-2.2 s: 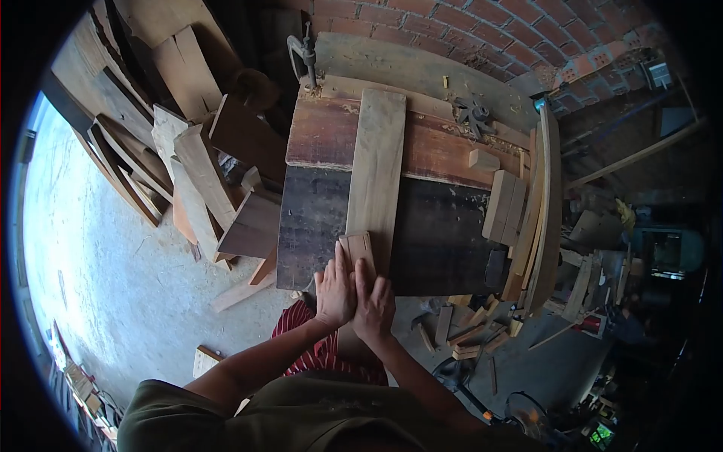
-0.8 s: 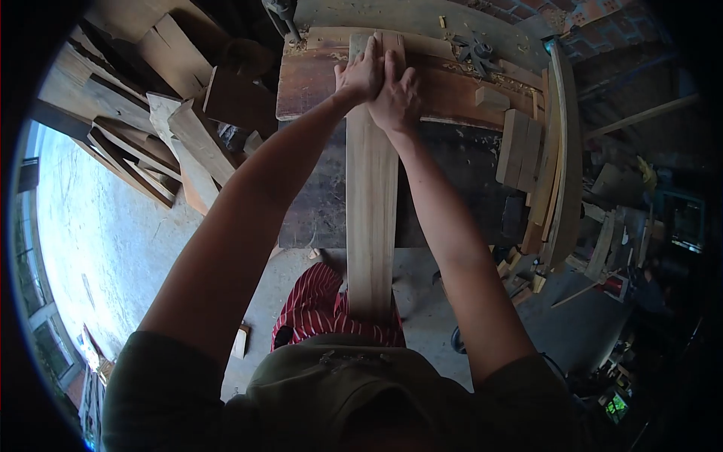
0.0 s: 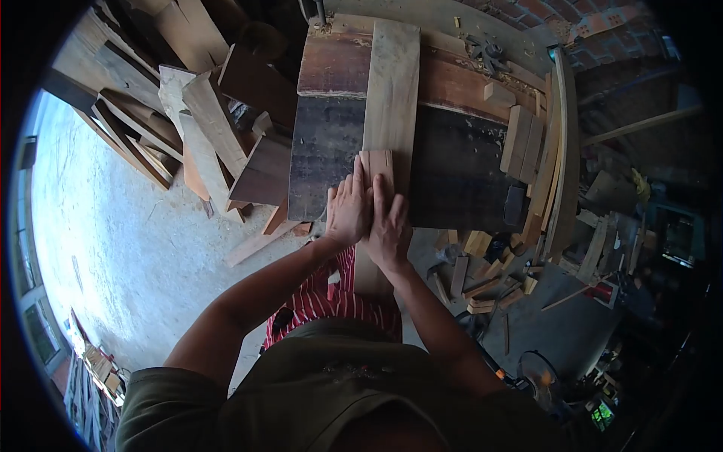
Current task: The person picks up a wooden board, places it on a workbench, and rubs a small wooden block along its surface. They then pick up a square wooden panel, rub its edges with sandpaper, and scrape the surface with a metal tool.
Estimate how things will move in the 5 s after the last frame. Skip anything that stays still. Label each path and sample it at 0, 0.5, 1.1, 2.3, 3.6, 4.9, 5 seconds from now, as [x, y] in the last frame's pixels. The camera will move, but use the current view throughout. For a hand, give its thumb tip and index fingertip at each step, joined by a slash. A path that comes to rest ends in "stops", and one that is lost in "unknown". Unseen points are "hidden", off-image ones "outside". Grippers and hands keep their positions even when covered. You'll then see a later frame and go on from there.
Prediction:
long pale wooden board: [386, 145] [386, 145] [386, 145] [386, 145] [386, 145] [525, 189] [556, 201]
small reddish wooden block: [378, 179] [386, 30] [403, 120] [385, 18] [413, 123] [463, 194] [463, 194]
left hand: [373, 190]/[350, 157] [384, 30]/[366, 11] [397, 133]/[379, 99] [380, 18]/[364, 6] [409, 132]/[392, 98] [274, 255]/[278, 247] [276, 254]/[281, 245]
right hand: [365, 220]/[382, 178] [376, 51]/[389, 20] [390, 160]/[407, 118] [374, 44]/[385, 12] [397, 155]/[421, 119] [518, 263]/[499, 263] [551, 259]/[534, 260]

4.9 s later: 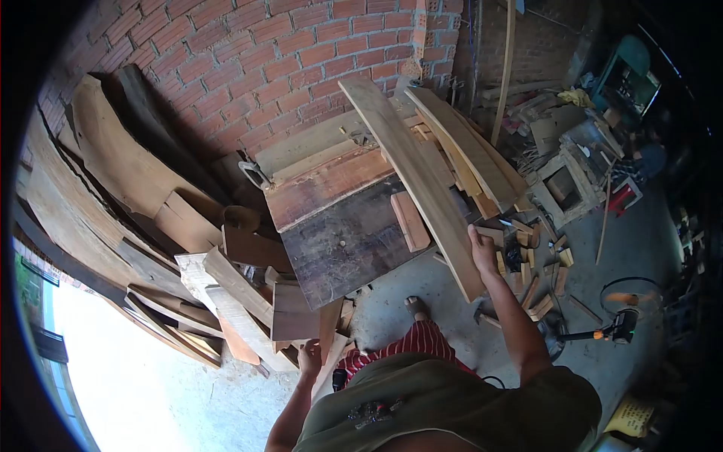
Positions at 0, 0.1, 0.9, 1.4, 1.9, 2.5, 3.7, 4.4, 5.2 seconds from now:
long pale wooden board: [420, 181] [445, 169] [458, 139] [446, 139] stops
square yellowish wooden panel: hidden hidden [449, 411] [449, 411] [449, 411] [449, 411] [441, 423] [305, 402] [338, 245]
left hand: [316, 346]/[317, 340] [317, 344]/[319, 338] [356, 328]/[353, 325] [342, 361]/[341, 359] [354, 419]/[354, 416] [461, 344]/[460, 341] [456, 412]/[453, 415] [335, 415]/[327, 408] [334, 269]/[336, 266]
right hand: [469, 225]/[468, 241] [490, 201]/[490, 217] [486, 161]/[489, 155] [412, 176]/[410, 163] [336, 292]/[314, 271] [332, 293]/[307, 270] [329, 292]/[305, 278] [337, 387]/[291, 372] [373, 255]/[369, 223]

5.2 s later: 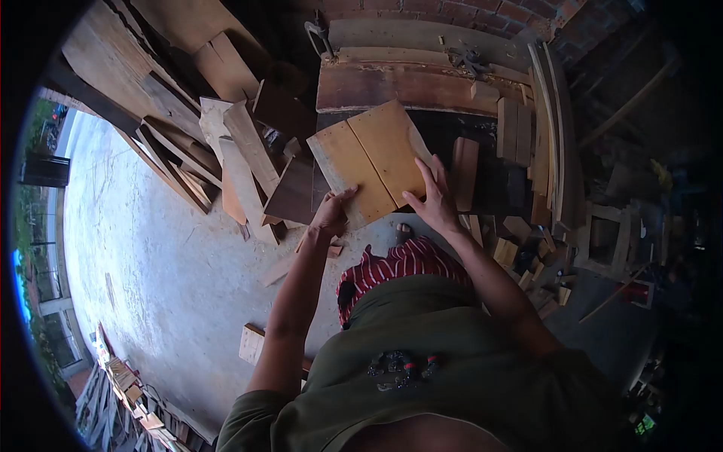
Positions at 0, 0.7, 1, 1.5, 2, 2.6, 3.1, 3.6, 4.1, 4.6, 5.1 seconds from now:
left hand: [355, 187]/[359, 182] [387, 203]/[325, 183] [390, 205]/[328, 181] [390, 204]/[328, 183] [391, 204]/[328, 183] [390, 203]/[328, 183] [390, 203]/[328, 183] [390, 210]/[328, 183] [367, 207]/[326, 191] [352, 210]/[349, 189] [350, 208]/[349, 189]
right hand: [406, 194]/[421, 158] [414, 188]/[429, 146] [413, 190]/[429, 147] [413, 191]/[429, 147] [413, 190]/[426, 148] [414, 183]/[432, 149] [421, 180]/[429, 152] stops

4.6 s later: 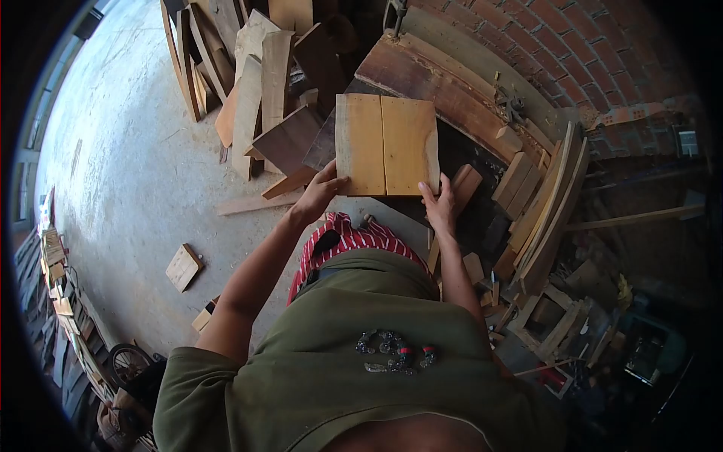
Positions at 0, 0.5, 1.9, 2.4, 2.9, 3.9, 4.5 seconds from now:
square yellowish wooden panel: [386, 145] [387, 145] [385, 147] [392, 140] [404, 130] [390, 143] [387, 148]
left hand: [347, 177]/[353, 157] [347, 175]/[352, 158] [346, 176]/[355, 162] [367, 149]/[374, 143] [373, 139]/[379, 130] [365, 141]/[369, 138] [346, 150]/[329, 133]

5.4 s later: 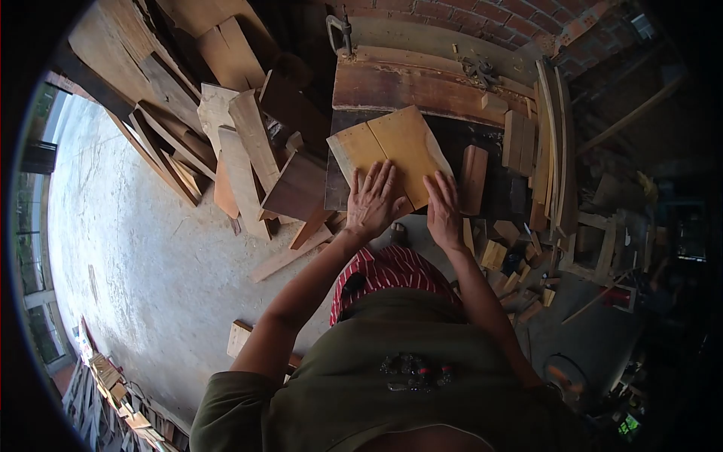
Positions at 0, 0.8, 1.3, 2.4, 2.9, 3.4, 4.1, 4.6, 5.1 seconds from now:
dark gray folded sandpaper: [519, 195] [519, 195] [519, 186] [511, 186] [510, 185] [511, 184] [510, 185] [508, 185] [467, 157]
left hand: [402, 199]/[392, 166] [400, 191]/[377, 133] [400, 193]/[373, 132] [404, 209]/[378, 145] stops
right hand: [432, 200]/[428, 177] [487, 192]/[499, 176] [512, 199]/[520, 182] [507, 191]/[516, 181] [507, 190]/[516, 181] [506, 191]/[515, 181] [504, 190]/[515, 181] [503, 190]/[514, 181] [470, 167]/[472, 155]

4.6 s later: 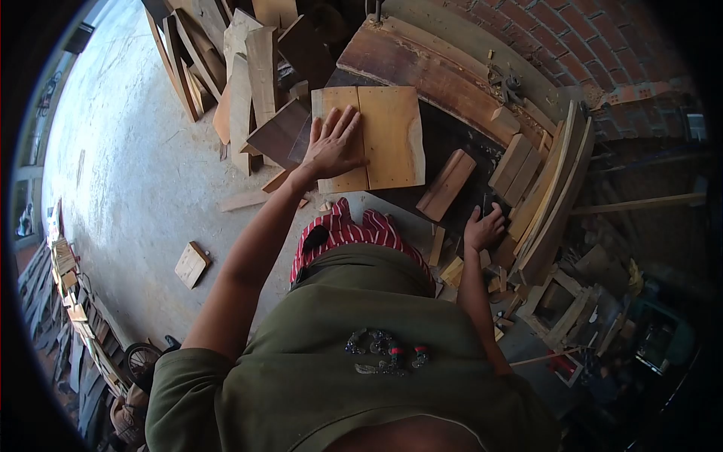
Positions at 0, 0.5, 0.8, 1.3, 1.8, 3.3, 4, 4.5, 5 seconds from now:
square yellowish wooden panel: [368, 138] [368, 138] [367, 136] [366, 136] [365, 132] [367, 132] [370, 123] [368, 122] [374, 118]
dark gray folded sandpaper: [487, 207] [446, 158] [383, 154] [383, 144] [351, 139] [379, 134] [382, 129] [386, 125] [395, 118]
right hand: [480, 209]/[495, 205] [444, 167]/[452, 156] [388, 164]/[390, 142] [379, 151]/[390, 136] [358, 149]/[363, 140] [388, 123]/[388, 125] [391, 120]/[390, 120] [393, 121]/[396, 117] [400, 116]/[391, 115]

